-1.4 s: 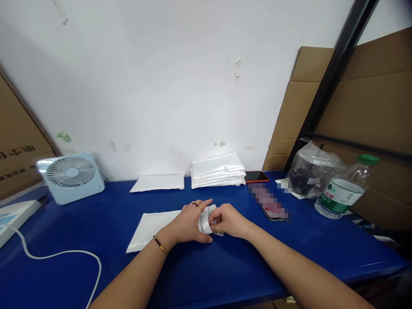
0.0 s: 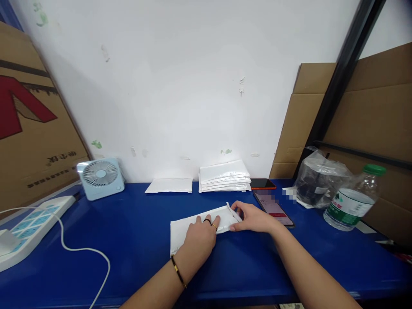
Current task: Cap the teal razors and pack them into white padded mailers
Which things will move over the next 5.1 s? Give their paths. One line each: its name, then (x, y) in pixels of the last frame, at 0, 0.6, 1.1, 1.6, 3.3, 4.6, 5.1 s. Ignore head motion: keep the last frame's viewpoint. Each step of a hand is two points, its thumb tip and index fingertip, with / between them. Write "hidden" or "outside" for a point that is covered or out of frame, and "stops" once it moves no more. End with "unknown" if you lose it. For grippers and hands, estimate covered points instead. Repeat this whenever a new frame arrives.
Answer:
white padded mailer: (202, 227) (229, 187) (218, 202) (207, 220) (174, 181) stops
left hand: (216, 237)/(221, 218) (220, 193)/(208, 175) (218, 185)/(219, 191) (236, 236)/(234, 220) (158, 182)/(158, 180) unknown
right hand: (232, 225)/(232, 213) (251, 162)/(246, 162) (249, 181)/(246, 174) (238, 217)/(235, 209) (194, 175)/(191, 171) unknown

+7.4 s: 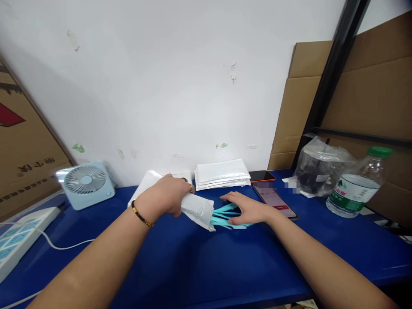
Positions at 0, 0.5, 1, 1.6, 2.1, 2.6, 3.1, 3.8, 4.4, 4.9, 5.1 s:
white padded mailer: (174, 198) (146, 187) (102, 177) (132, 211) stops
teal razor: hidden hidden hidden hidden hidden hidden hidden (190, 219) (206, 209) (209, 206) (210, 203)
teal razor: hidden hidden hidden hidden hidden hidden hidden (215, 215) (209, 214) (209, 209) (210, 207)
left hand: (176, 212)/(192, 198) (154, 198)/(171, 186) (115, 180)/(130, 165) (187, 226)/(194, 200) (207, 233)/(209, 216) (219, 244)/(212, 205) (213, 239)/(210, 212) (176, 214)/(173, 209) (194, 209)/(193, 211) (199, 206)/(200, 210) (200, 206)/(201, 209)

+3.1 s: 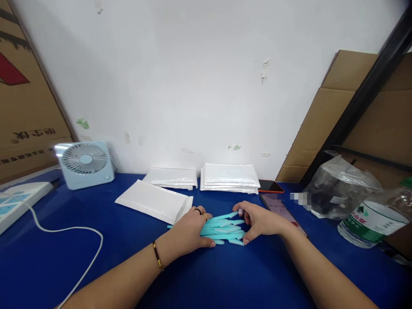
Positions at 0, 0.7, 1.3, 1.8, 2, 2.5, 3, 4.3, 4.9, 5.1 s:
teal razor: hidden (192, 220) (211, 213) (216, 210) (218, 207) (210, 205) (207, 204) hidden hidden hidden
teal razor: hidden (219, 220) (214, 219) (216, 213) (217, 212) (210, 209) (212, 211) hidden hidden hidden
teal razor: hidden hidden hidden hidden hidden (220, 228) (220, 226) (211, 214) (211, 209) (211, 209)
teal razor: hidden hidden hidden hidden hidden hidden hidden (213, 229) (213, 215) (211, 214)
left hand: (217, 248)/(215, 216) (177, 213)/(174, 206) (199, 211)/(197, 213) (207, 209)/(206, 213) (207, 209)/(206, 212) (200, 203)/(198, 207) (204, 207)/(202, 203) (200, 207)/(202, 204) (206, 210)/(203, 215) (199, 208)/(201, 204)
right hand: (249, 247)/(234, 211) (238, 222)/(239, 220) (235, 219)/(237, 218) (233, 214)/(235, 214) (233, 210)/(232, 205) (239, 202)/(238, 201) (245, 234)/(244, 228) (237, 210)/(237, 211) (232, 214)/(235, 216) (237, 211)/(239, 212)

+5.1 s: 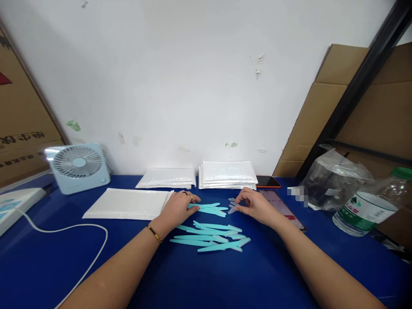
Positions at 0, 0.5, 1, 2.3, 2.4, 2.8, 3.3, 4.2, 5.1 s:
teal razor: (218, 227) (215, 222) (209, 213) (212, 210) (212, 210) hidden hidden hidden hidden
teal razor: hidden hidden (212, 230) (213, 216) (213, 217) (208, 216) (216, 216) hidden hidden
teal razor: hidden hidden (221, 231) (221, 231) (221, 231) (221, 231) (218, 221) (213, 213) hidden
teal razor: hidden hidden hidden (193, 234) (193, 234) (193, 234) (193, 234) (210, 216) (210, 213)
teal razor: hidden hidden hidden (203, 239) (203, 239) (203, 239) (203, 239) (203, 239) (211, 217)
left hand: (199, 206)/(200, 203) (205, 209)/(206, 205) (197, 205)/(198, 205) (206, 220)/(202, 220) (204, 215)/(200, 215) (197, 206)/(195, 204) (205, 217)/(202, 220) (203, 213)/(201, 215) (201, 210)/(198, 211)
right hand: (236, 208)/(238, 208) (235, 221)/(236, 221) (236, 206)/(237, 208) (232, 216)/(232, 220) (232, 217)/(232, 221) (239, 208)/(241, 208) (235, 221)/(237, 220) (227, 213)/(230, 218) (232, 207)/(233, 211)

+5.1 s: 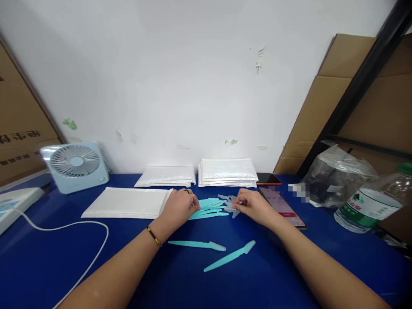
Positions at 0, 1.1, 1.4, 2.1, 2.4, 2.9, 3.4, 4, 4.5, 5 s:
teal razor: (230, 257) (230, 257) (220, 231) (209, 204) (210, 204) (214, 215) (208, 235) stops
teal razor: hidden hidden hidden hidden hidden hidden (209, 214) (209, 215) (209, 220) (215, 227)
clear razor cap: (249, 246) (249, 247) (232, 231) (233, 200) (228, 202) (225, 214) (227, 234) stops
clear razor cap: hidden hidden hidden hidden hidden hidden (233, 214) (233, 215) (229, 220) (228, 227)
left hand: (200, 208)/(197, 209) (216, 228)/(212, 223) (214, 232)/(213, 231) (201, 204)/(200, 206) (202, 205)/(201, 207) (210, 219)/(207, 223) (203, 215)/(203, 211) (199, 211)/(197, 211) (203, 221)/(201, 224) (208, 229)/(206, 231)
right hand: (232, 205)/(232, 209) (249, 242)/(244, 234) (233, 232)/(234, 231) (235, 200)/(236, 198) (232, 204)/(232, 202) (229, 217)/(228, 215) (238, 215)/(237, 217) (238, 215)/(236, 217) (233, 222)/(234, 223) (228, 229)/(228, 230)

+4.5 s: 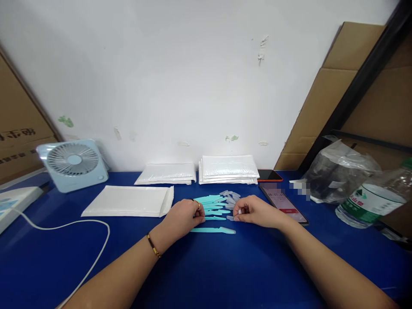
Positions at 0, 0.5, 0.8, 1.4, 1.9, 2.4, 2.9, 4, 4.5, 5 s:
teal razor: (211, 218) (217, 226) (210, 227) stops
teal razor: hidden (216, 212) (211, 212) (210, 215) (213, 219) (217, 226) stops
teal razor: hidden hidden hidden hidden (213, 211) (214, 212) (216, 221) (220, 223) stops
teal razor: hidden hidden hidden hidden hidden hidden (212, 208) (220, 216) stops
teal razor: hidden hidden hidden hidden hidden hidden hidden (201, 206) (210, 209) hidden
clear razor cap: hidden hidden (233, 206) (232, 208) (229, 218) (232, 225) stops
clear razor cap: hidden hidden hidden hidden hidden (232, 209) (231, 219) (234, 223) stops
left hand: (204, 219)/(203, 221) (209, 226)/(208, 229) (199, 211)/(198, 210) (199, 216)/(196, 217) (203, 220)/(201, 222) (200, 213)/(198, 215) (206, 222)/(204, 221) (219, 236)/(220, 225) (213, 232)/(216, 215) unknown
right hand: (235, 219)/(236, 220) (230, 226)/(230, 227) (238, 206)/(236, 207) (237, 210)/(235, 211) (230, 219)/(228, 220) (236, 209)/(236, 211) (234, 214)/(234, 215) (231, 215)/(231, 217) (237, 205)/(237, 208) (238, 214)/(238, 213)

